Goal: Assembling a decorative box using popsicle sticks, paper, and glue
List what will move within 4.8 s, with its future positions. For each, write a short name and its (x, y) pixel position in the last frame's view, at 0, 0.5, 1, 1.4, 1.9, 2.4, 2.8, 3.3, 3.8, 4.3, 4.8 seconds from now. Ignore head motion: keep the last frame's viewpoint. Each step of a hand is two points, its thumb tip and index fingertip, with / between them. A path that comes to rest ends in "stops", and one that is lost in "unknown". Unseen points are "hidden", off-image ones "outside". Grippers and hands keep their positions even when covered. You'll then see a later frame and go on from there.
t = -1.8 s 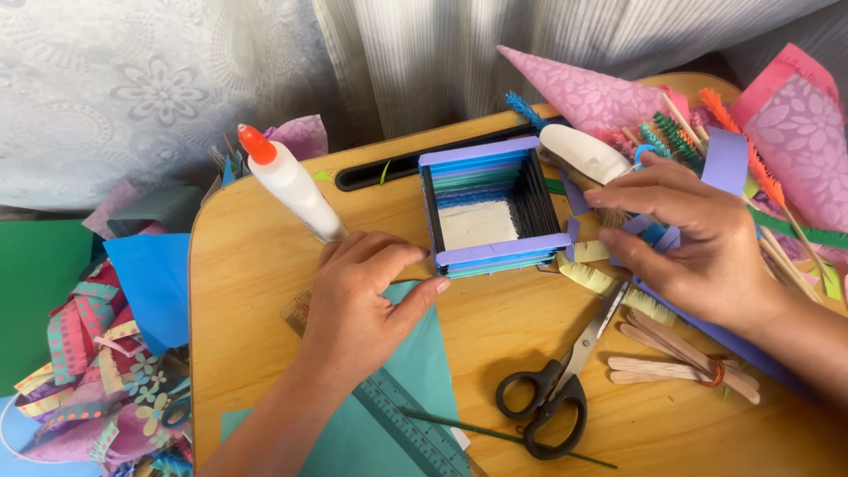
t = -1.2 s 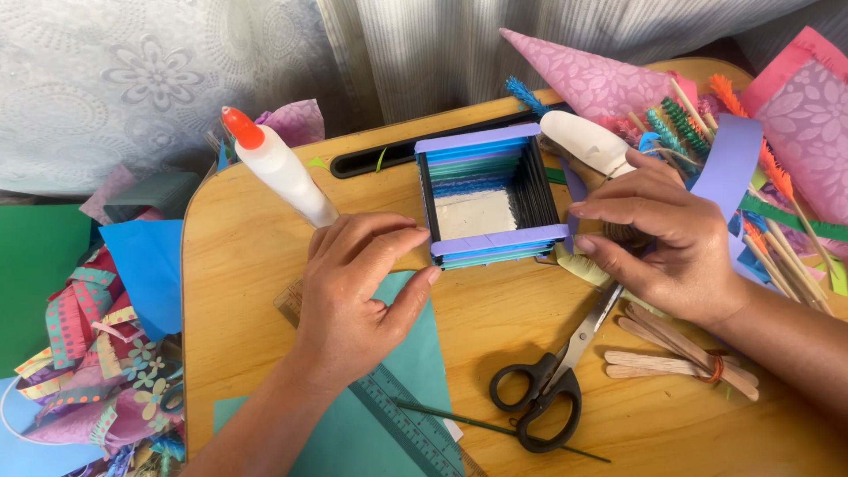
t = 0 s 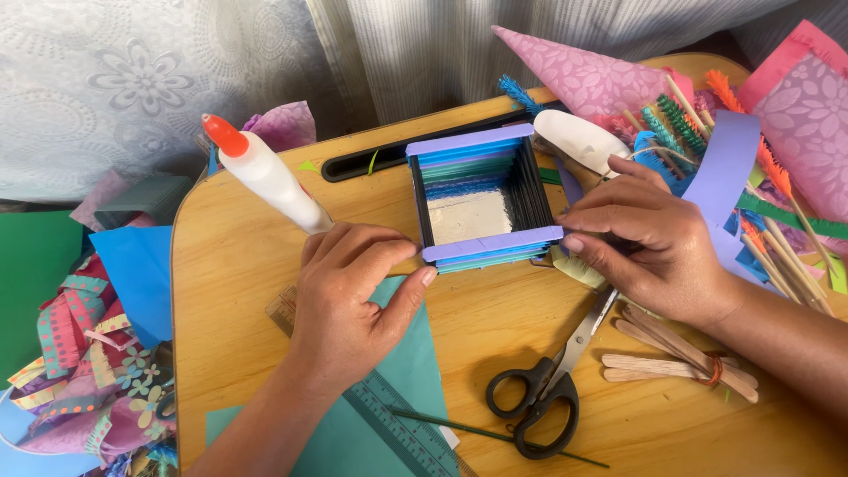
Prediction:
colorful popsicle stick box: (480, 199) (480, 201) (480, 201) (480, 201) (480, 201) (480, 201) (476, 203) (475, 212) (466, 219) (453, 240) (481, 243)
left hand: (427, 264)/(414, 261) (433, 289)/(391, 242) (436, 288)/(388, 257) (405, 295)/(370, 299) (402, 300)/(366, 304) (436, 324)/(412, 321) (525, 387)/(494, 347) (532, 386)/(492, 318) (482, 357)/(440, 312) (431, 350)/(407, 332) (400, 341)/(409, 315)
right hand: (570, 241)/(564, 232) (609, 161)/(593, 116) (604, 57)/(537, 67) (607, 205)/(584, 200) (575, 306)/(556, 285) (630, 184)/(609, 158) (572, 24)/(477, 78) (525, 51)/(451, 102) (575, 87)/(476, 127) (589, 149)/(485, 156) (659, 201)/(551, 151)

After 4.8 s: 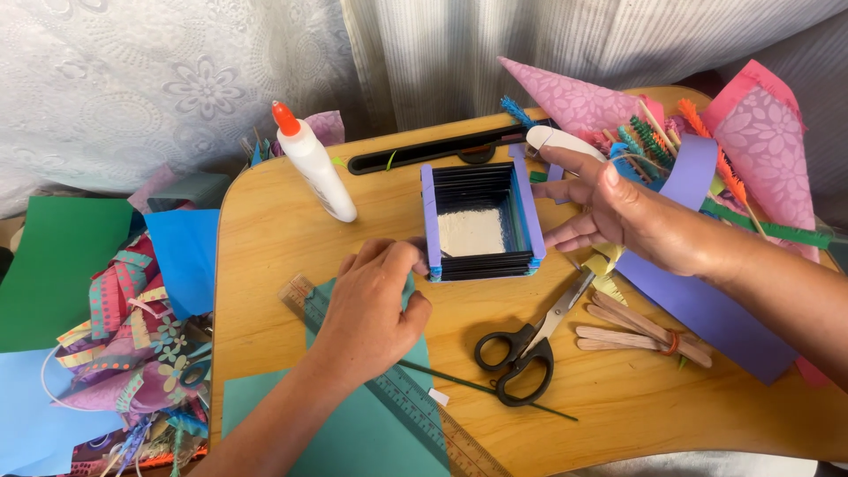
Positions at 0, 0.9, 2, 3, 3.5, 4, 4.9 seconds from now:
left hand: (409, 300)/(418, 278) (395, 230)/(404, 213) (406, 230)/(411, 221) stops
right hand: (613, 170)/(542, 147) (592, 179)/(593, 178) (602, 177)/(600, 163) (643, 148)/(636, 199) (628, 148)/(623, 168) (611, 168)/(603, 135) (602, 171)/(600, 146)

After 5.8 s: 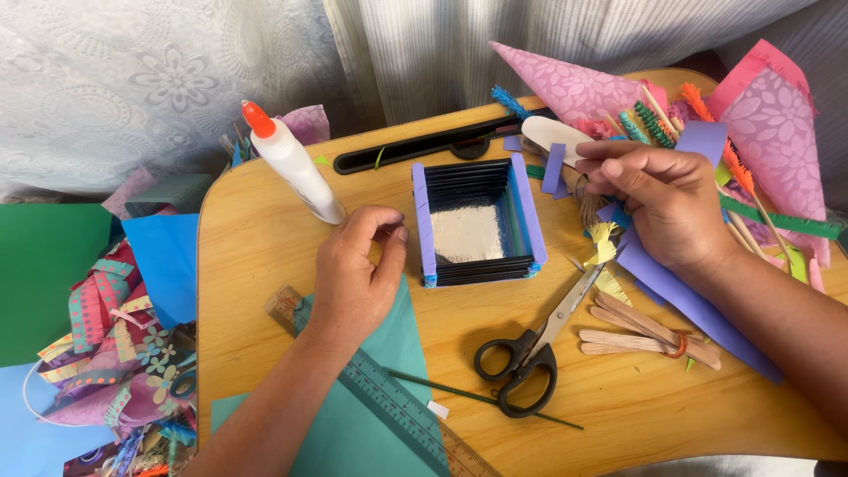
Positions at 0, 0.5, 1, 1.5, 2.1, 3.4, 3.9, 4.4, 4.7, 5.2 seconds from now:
left hand: (398, 230)/(399, 229) (395, 224)/(393, 232) (379, 222)/(399, 205) (387, 230)/(411, 210) (386, 227)/(401, 205) (383, 218)/(391, 195) (368, 215)/(381, 191) (358, 221)/(367, 193) (385, 252)/(387, 249) (390, 262)/(401, 261)
right hand: (609, 170)/(607, 176) (634, 146)/(641, 193) (609, 169)/(586, 174) (583, 194)/(575, 183) (586, 178)/(584, 174) (482, 172)/(450, 149) (493, 169)/(461, 131) (493, 171)/(471, 109) (492, 168)/(481, 113) (493, 159)/(494, 136)

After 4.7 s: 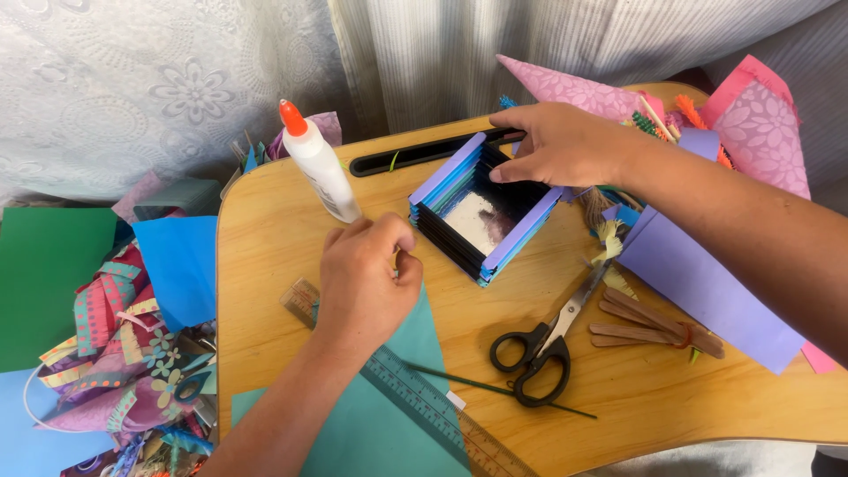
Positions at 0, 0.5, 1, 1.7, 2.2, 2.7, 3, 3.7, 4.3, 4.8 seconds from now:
left hand: (400, 251)/(405, 247) (405, 261)/(417, 259) (399, 259)/(417, 247) (394, 254)/(413, 228) (394, 241)/(407, 217) (395, 241)/(406, 215) (395, 240)/(406, 214) (453, 241)/(427, 155) (455, 253)/(437, 161) (455, 253)/(437, 162)
right hand: (503, 172)/(490, 121) (506, 162)/(503, 142) (544, 171)/(521, 162) (570, 171)/(547, 141) (552, 181)/(541, 112) (455, 243)/(422, 131) (449, 252)/(421, 134) (564, 236)/(540, 118) (559, 248)/(537, 130) (556, 250)/(539, 131)

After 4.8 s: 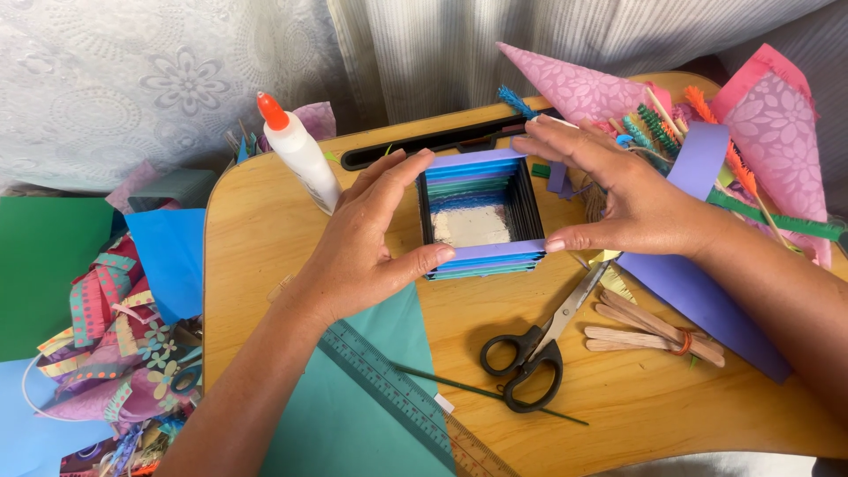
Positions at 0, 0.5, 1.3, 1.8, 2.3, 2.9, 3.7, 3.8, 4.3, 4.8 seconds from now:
left hand: (447, 251)/(429, 156) (447, 253)/(429, 157) (447, 253)/(429, 158) (447, 241)/(426, 151) (368, 219)/(372, 185) (374, 231)/(385, 200) (315, 214)/(330, 186) (306, 212)/(323, 186) (334, 205)/(345, 196) (339, 206)/(350, 201)
right hand: (551, 249)/(535, 124) (552, 250)/(532, 126) (551, 248)/(533, 127) (557, 240)/(534, 124) (693, 144)/(581, 124) (661, 165)/(534, 173) (694, 213)/(675, 210) (720, 250)/(707, 270) (622, 388)/(619, 380) (624, 380)/(609, 363)

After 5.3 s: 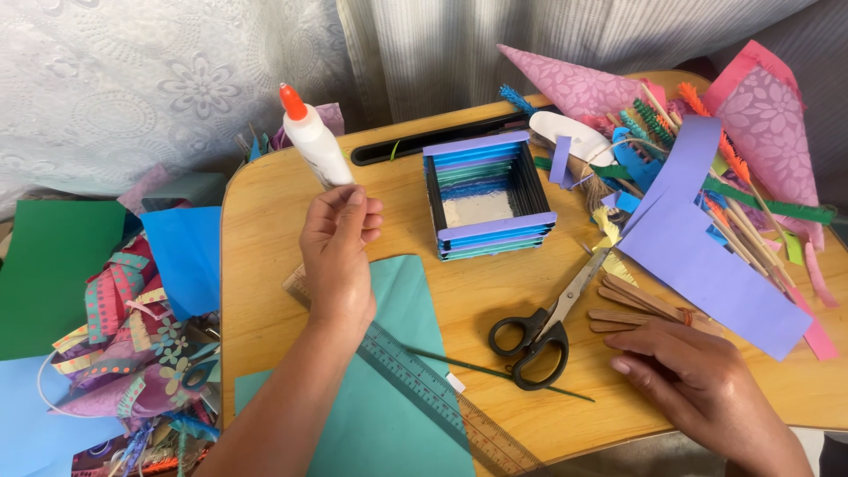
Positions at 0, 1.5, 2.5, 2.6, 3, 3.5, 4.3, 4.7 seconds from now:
teal paper sheet: (368, 382) (368, 382) (302, 347) (274, 320) (272, 361) (305, 371) (298, 381) (324, 371)
transparent ruler: (413, 382) (428, 374) (451, 363) (451, 361) (453, 367) (461, 369) (455, 385) (447, 363)
thin green stick: (500, 374) (460, 362) (463, 355) (462, 353) (463, 363) (473, 358) (502, 393) (476, 362)
left hand: (356, 195)/(360, 192) (360, 183)/(367, 181) (248, 225)/(242, 215) (184, 214)/(178, 217) (192, 252)/(193, 252) (257, 246)/(229, 267) (270, 238)/(275, 260) (295, 237)/(298, 251)
right hand: (621, 369)/(611, 345) outside/(448, 462) outside/(451, 441) outside/(452, 439) outside/(458, 448) (508, 463)/(463, 435) (485, 434)/(439, 388) outside/(443, 466)

